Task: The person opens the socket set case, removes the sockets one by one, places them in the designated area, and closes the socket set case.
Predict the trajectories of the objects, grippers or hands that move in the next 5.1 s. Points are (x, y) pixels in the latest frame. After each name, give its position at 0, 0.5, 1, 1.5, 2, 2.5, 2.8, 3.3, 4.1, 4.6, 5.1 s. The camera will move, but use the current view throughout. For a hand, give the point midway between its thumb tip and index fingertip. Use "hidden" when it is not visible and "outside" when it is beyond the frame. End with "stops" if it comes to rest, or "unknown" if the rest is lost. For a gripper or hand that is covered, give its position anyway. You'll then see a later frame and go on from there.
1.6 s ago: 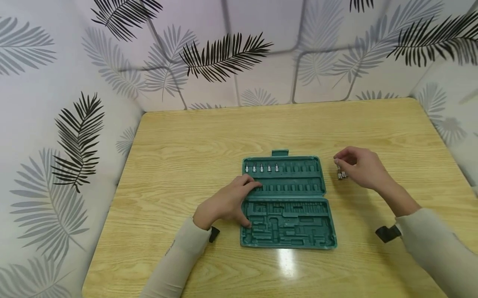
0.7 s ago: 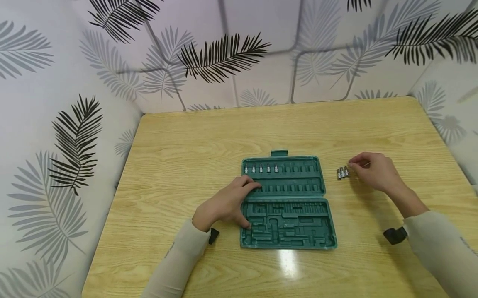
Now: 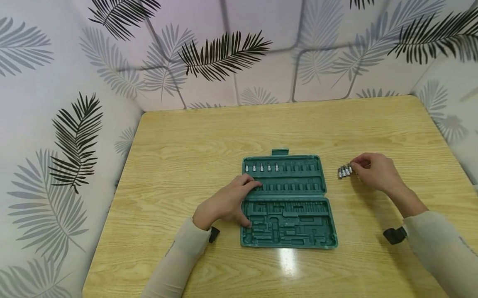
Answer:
small silver bit socket: (277, 167) (277, 167) (277, 167) (277, 167) (277, 167) (277, 167) (277, 167) (275, 168) (275, 166) (274, 165) (301, 156)
right hand: (343, 163) (342, 165) (343, 165) (326, 158) (291, 160) (279, 162) (277, 163) (273, 164) (273, 164) (272, 165) (296, 153)

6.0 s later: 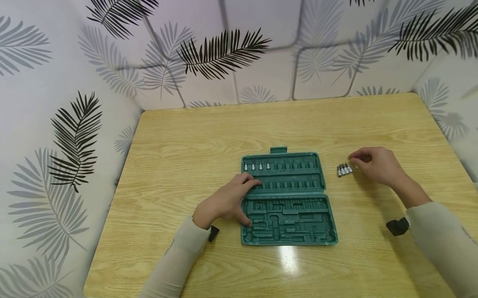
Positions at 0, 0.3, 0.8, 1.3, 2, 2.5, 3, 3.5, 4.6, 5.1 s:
small silver bit socket: (268, 166) (268, 166) (268, 166) (268, 166) (268, 166) (268, 166) (267, 165) (266, 165) (286, 156) (317, 152)
right hand: (342, 159) (341, 160) (341, 159) (339, 153) (280, 156) (266, 161) (266, 161) (265, 163) (283, 156) (312, 151)

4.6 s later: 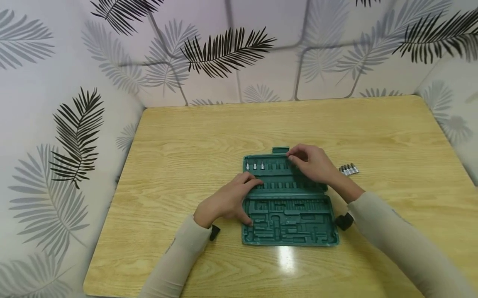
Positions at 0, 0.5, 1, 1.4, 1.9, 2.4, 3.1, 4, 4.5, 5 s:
small silver bit socket: (288, 156) (319, 152) (352, 157) (358, 163) (359, 167) stops
right hand: (286, 156) (314, 151) (343, 154) (349, 158) (350, 161) (349, 162) (350, 159) (294, 149) (272, 156) (262, 160)

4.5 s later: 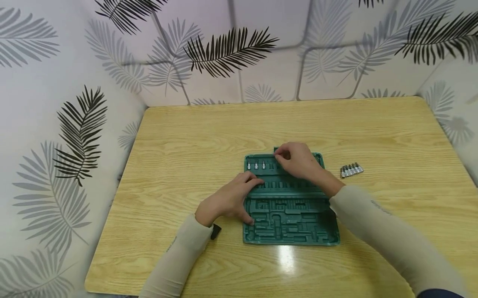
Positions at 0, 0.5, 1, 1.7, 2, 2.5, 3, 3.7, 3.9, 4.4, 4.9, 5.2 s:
small silver bit socket: (264, 166) (264, 166) (263, 164) (265, 159) (274, 157) (294, 156) (315, 156) (344, 161) (352, 161) (363, 164) stops
right hand: (274, 156) (263, 159) (261, 161) (264, 157) (272, 154) (291, 155) (310, 156) (337, 159) (343, 159) (353, 160) stops

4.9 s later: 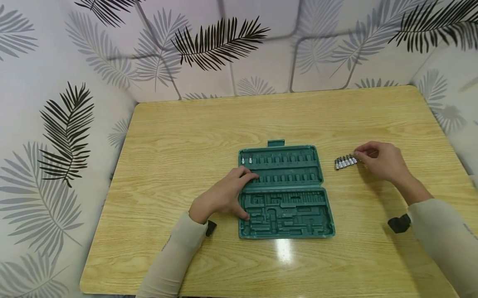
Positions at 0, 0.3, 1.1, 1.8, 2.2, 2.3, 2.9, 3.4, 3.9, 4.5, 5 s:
right hand: (346, 153) (346, 153) (350, 150) (349, 152) (348, 152) (348, 152) (348, 153) (347, 147) (311, 138) (263, 146) (251, 153)

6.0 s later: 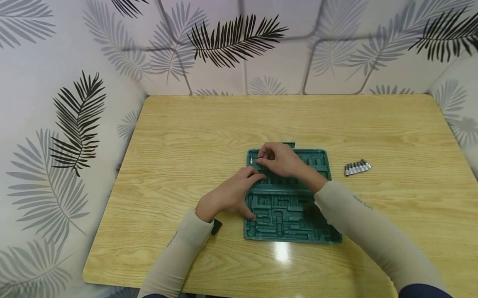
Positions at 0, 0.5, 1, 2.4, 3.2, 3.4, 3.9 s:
small silver bit socket: (259, 159) (273, 153) (293, 153) (350, 156) (371, 158) stops
right hand: (258, 159) (272, 154) (290, 153) (341, 154) (362, 154) stops

